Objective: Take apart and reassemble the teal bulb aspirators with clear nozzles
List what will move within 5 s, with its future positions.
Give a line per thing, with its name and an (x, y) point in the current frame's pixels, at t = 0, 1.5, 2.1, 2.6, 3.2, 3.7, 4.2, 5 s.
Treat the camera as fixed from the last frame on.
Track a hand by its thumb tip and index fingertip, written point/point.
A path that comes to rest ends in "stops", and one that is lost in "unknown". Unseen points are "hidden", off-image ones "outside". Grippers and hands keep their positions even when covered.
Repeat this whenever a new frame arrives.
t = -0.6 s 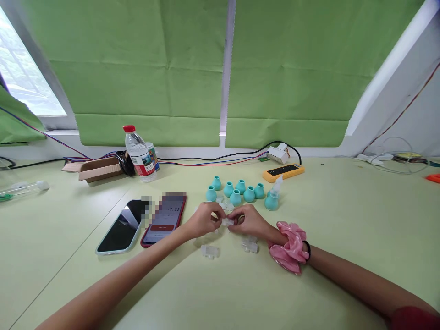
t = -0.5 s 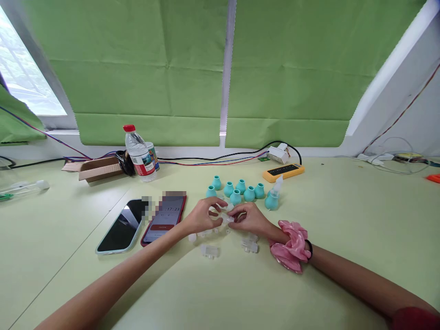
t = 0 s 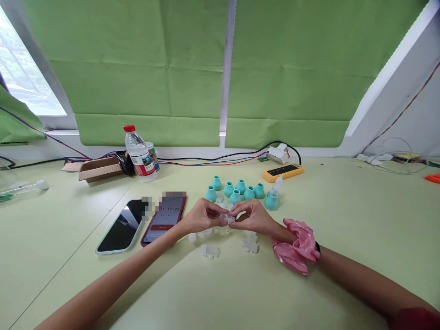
teal rubber bulb: (235, 197) (244, 204) (243, 215) (243, 219) (252, 214) (248, 216) (245, 218) (245, 215)
clear plastic nozzle: (228, 218) (227, 202) (230, 209) (229, 214) (237, 196) (233, 203) (231, 211) (231, 206)
left hand: (229, 225)/(231, 215) (227, 201)/(227, 202) (233, 210)/(231, 210) (234, 219)/(238, 217) (211, 208)/(215, 205) (206, 215)/(208, 215) (203, 215)/(211, 211) (225, 201)/(226, 200)
right hand: (230, 226)/(227, 220) (238, 210)/(238, 199) (241, 214)/(236, 214) (236, 235)/(236, 229) (239, 204)/(235, 216) (233, 211)/(236, 218) (229, 219)/(230, 220) (229, 214)/(235, 220)

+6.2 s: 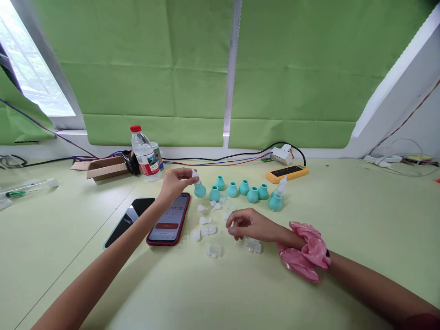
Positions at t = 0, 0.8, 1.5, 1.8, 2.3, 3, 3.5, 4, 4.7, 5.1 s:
clear plastic nozzle: (253, 246) (253, 246) (251, 241) (234, 218) (229, 220) (229, 216) (232, 214) stops
left hand: (201, 178)/(199, 174) (201, 183)/(201, 173) (213, 220)/(217, 222) (218, 221)/(224, 218) (223, 219)/(226, 215) (226, 216)/(226, 213) (228, 215)/(229, 212) (226, 214)/(227, 211) (228, 210)/(231, 210) (228, 211)/(231, 209)
right hand: (230, 232)/(229, 233) (235, 221)/(230, 215) (252, 250)/(237, 237) (234, 222)/(227, 214) (232, 226)/(225, 213) (232, 223)/(224, 208) (231, 222)/(225, 208) stops

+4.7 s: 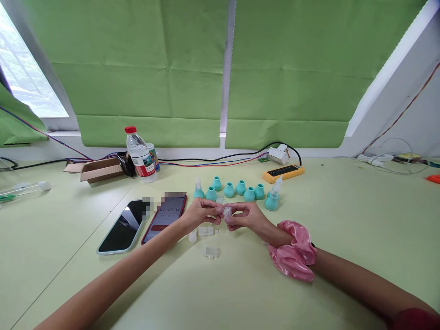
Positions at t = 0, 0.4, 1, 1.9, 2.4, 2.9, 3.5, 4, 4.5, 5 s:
left hand: (224, 211)/(227, 211) (224, 212)/(227, 209) (226, 213)/(228, 211) (227, 212)/(233, 202) (227, 210)/(233, 207) (230, 212)/(232, 207) (226, 212)/(232, 209) (226, 214)/(231, 207) (226, 213)/(233, 208) (227, 212)/(233, 210)
right hand: (227, 221)/(220, 207) (229, 220)/(221, 206) (229, 220)/(222, 208) (233, 205)/(229, 206) (232, 209)/(228, 209) (233, 215)/(224, 208) (232, 210)/(230, 214) stops

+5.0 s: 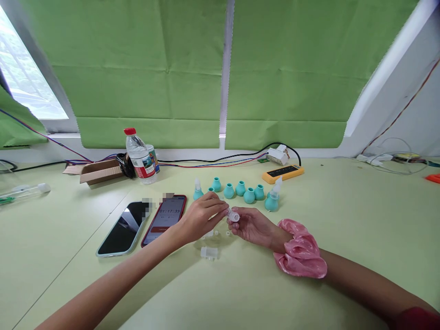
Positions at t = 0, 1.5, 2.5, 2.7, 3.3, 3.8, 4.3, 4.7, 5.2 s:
teal rubber bulb: (250, 196) (250, 196) (250, 196) (250, 196) (250, 196) (247, 198) (242, 206) (247, 212) (243, 212)
clear plastic nozzle: (234, 215) (228, 213) (228, 218) (228, 218) (225, 210) (227, 211) (225, 206) (230, 210) (228, 212)
left hand: (227, 213)/(232, 211) (225, 217)/(229, 208) (228, 212)/(230, 220) (229, 211)/(232, 221) (225, 205)/(228, 210) (224, 209)/(225, 208) (221, 204)/(224, 202) (227, 212)/(231, 207) (230, 217)/(233, 209)
right hand: (232, 211)/(233, 214) (231, 211)/(227, 214) (229, 230)/(223, 210) (229, 230)/(222, 208) (244, 194)/(247, 180) (247, 203)/(245, 196) (240, 212)/(233, 204) (240, 213)/(237, 206) (232, 224)/(234, 217)

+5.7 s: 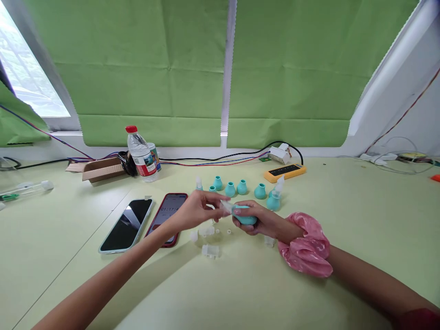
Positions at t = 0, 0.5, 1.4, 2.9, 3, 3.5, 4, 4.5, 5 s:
teal rubber bulb: (245, 216) (246, 212) (247, 213) (255, 205) (255, 205) (255, 202) stops
clear plastic nozzle: (228, 207) (231, 200) (230, 205) (254, 193) (256, 191) stops
clear plastic nozzle: hidden hidden hidden (226, 212) (226, 212) (226, 212) (232, 217) (234, 216) (226, 215)
right hand: (234, 212)/(235, 216) (237, 205)/(232, 211) (233, 214)/(232, 213) (253, 200)/(252, 196) (254, 198)/(252, 189) (235, 215)/(224, 205) (234, 217)/(231, 215) (236, 217)/(233, 212) (230, 214)/(228, 212)

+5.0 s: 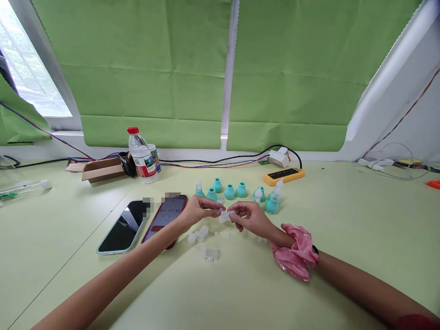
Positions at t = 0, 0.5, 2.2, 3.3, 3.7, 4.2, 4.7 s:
teal rubber bulb: (212, 194) (212, 194) (212, 194) (230, 208) (238, 214) stops
clear plastic nozzle: (225, 216) (227, 216) (227, 211) (215, 194) (220, 204) (223, 205) (224, 208)
left hand: (222, 214)/(224, 207) (224, 214)/(227, 207) (226, 205)/(229, 210) (211, 191)/(219, 188) (214, 201)/(223, 197) (219, 207)/(230, 199) (224, 212)/(225, 205)
right hand: (230, 215)/(228, 214) (232, 210)/(228, 215) (231, 213)/(224, 205) unknown

